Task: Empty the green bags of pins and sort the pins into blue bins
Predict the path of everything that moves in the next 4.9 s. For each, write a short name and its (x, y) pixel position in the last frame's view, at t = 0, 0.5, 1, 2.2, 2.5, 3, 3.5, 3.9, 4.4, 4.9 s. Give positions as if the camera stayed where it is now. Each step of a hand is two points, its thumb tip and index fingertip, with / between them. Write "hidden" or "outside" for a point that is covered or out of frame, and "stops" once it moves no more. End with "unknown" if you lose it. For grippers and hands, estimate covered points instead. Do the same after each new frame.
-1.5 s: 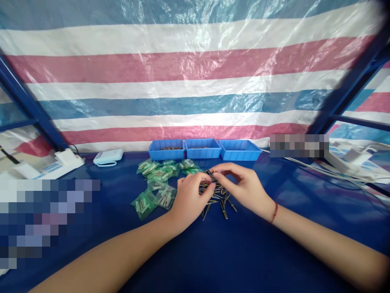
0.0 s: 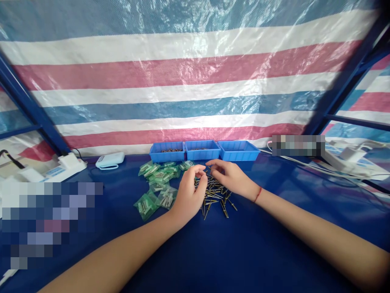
thin metal pin: (208, 168) (213, 175) (210, 180) hidden hidden hidden hidden hidden hidden hidden
thin metal pin: hidden hidden hidden hidden hidden (211, 176) (212, 178) (213, 175) (212, 142) hidden
left hand: (204, 176)/(206, 169) (210, 178)/(211, 180) (214, 184)/(217, 184) (211, 192)/(214, 193) (211, 192)/(214, 195) (209, 184)/(208, 172) (209, 179)/(210, 178) (209, 179)/(211, 177) (210, 186)/(209, 170) (200, 182)/(204, 167)
right hand: (213, 171)/(206, 168) (219, 173)/(214, 171) (214, 182)/(211, 178) (211, 155)/(208, 154) (214, 180)/(212, 179) (218, 177)/(218, 179) (214, 180)/(213, 181) (216, 177)/(215, 173) (215, 144)/(211, 143) (214, 186)/(208, 183)

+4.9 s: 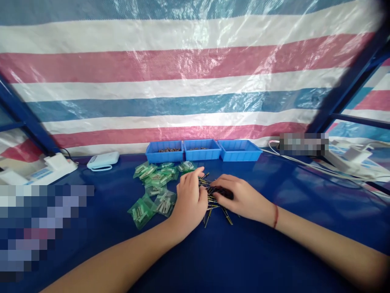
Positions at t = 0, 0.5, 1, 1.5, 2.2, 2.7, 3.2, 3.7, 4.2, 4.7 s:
thin metal pin: hidden (212, 185) (213, 186) (215, 183) (216, 163) hidden hidden hidden hidden hidden
left hand: (200, 187)/(205, 170) (204, 189)/(209, 175) (215, 189)/(217, 184) (213, 186)/(215, 186) (211, 185)/(209, 175) (208, 187)/(212, 176) (210, 189)/(215, 180) (211, 189)/(217, 183) (219, 190)/(221, 189) (216, 189)/(220, 188)
right hand: (216, 192)/(209, 188) (219, 187)/(215, 189) (218, 187)/(215, 189) (217, 190)/(212, 183) (220, 160)/(220, 160) (219, 173)/(216, 174) (224, 197)/(220, 199) (227, 192)/(217, 195) (225, 190)/(224, 188) (226, 185)/(223, 184)

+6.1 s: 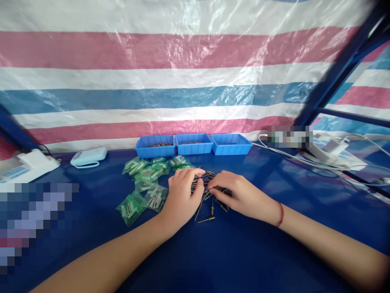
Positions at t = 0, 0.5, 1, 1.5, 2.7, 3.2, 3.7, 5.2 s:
thin metal pin: hidden (209, 179) (209, 177) (211, 176) (216, 161) (203, 135) hidden hidden
left hand: (199, 181)/(205, 174) (207, 182)/(208, 182) (206, 180)/(210, 179) (206, 181)/(210, 179) (223, 223)/(210, 215) (220, 210)/(211, 207) (209, 192)/(212, 189) (221, 204)/(221, 200)
right hand: (212, 190)/(208, 194) (213, 180)/(210, 181) (212, 181)/(209, 183) (216, 180)/(213, 177) (222, 164)/(219, 164) (205, 137)/(201, 135) (224, 182)/(221, 181) (219, 153)/(216, 151)

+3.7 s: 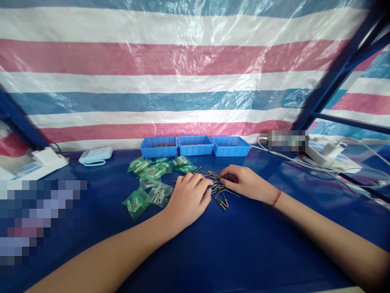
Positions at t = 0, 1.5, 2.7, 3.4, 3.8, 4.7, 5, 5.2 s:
thin metal pin: hidden hidden hidden hidden (215, 181) (218, 146) (202, 144) hidden
left hand: (209, 189)/(212, 186) (220, 198)/(221, 195) (199, 173)/(204, 175) (214, 183)/(214, 183) (211, 180)/(212, 184) (218, 207)/(212, 199) (206, 205)/(202, 203) (205, 199)/(200, 201)
right hand: (223, 180)/(221, 179) (219, 153)/(216, 151) (211, 221)/(205, 213) (215, 188)/(213, 194) (217, 179)/(217, 189) (223, 148)/(220, 146) (206, 146)/(202, 142) (212, 169)/(208, 171)

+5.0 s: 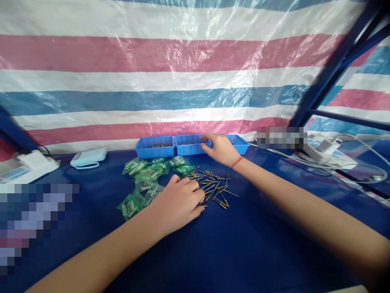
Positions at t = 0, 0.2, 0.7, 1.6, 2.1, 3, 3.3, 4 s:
thin metal pin: hidden hidden (212, 183) (214, 176) (197, 132) hidden hidden hidden
left hand: (204, 208)/(200, 206) (202, 201)/(198, 204) (210, 186)/(213, 184) (207, 181)/(209, 180) (212, 201)/(203, 198) (207, 188)/(206, 187) (212, 187)/(214, 188) (207, 178)/(210, 177)
right hand: (203, 145)/(199, 141) (209, 170)/(205, 171) (217, 181)/(216, 185) (221, 178)/(219, 175) (200, 135)/(195, 135) (217, 184)/(216, 184) (218, 187)/(214, 183) (221, 184)/(218, 180)

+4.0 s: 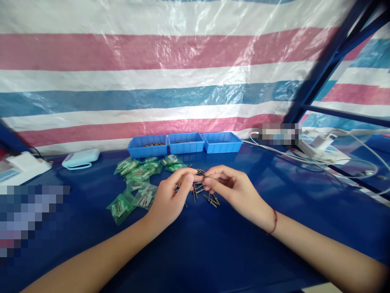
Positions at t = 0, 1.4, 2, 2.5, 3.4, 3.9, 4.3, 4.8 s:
thin metal pin: hidden hidden hidden hidden hidden (198, 188) (199, 183) (199, 180)
left hand: (192, 176)/(197, 175) (196, 193)/(199, 190) (192, 180)/(195, 179) (193, 181)/(195, 180) (197, 192)/(201, 188) (193, 189)/(197, 190) (196, 186)/(196, 189) (194, 182)/(196, 184)
right hand: (205, 182)/(203, 179) (196, 156)/(191, 156) (201, 183)/(198, 184) (201, 179)/(200, 181) (195, 142)/(190, 135) (203, 189)/(198, 190) (203, 183)/(198, 184) (202, 182)/(199, 183)

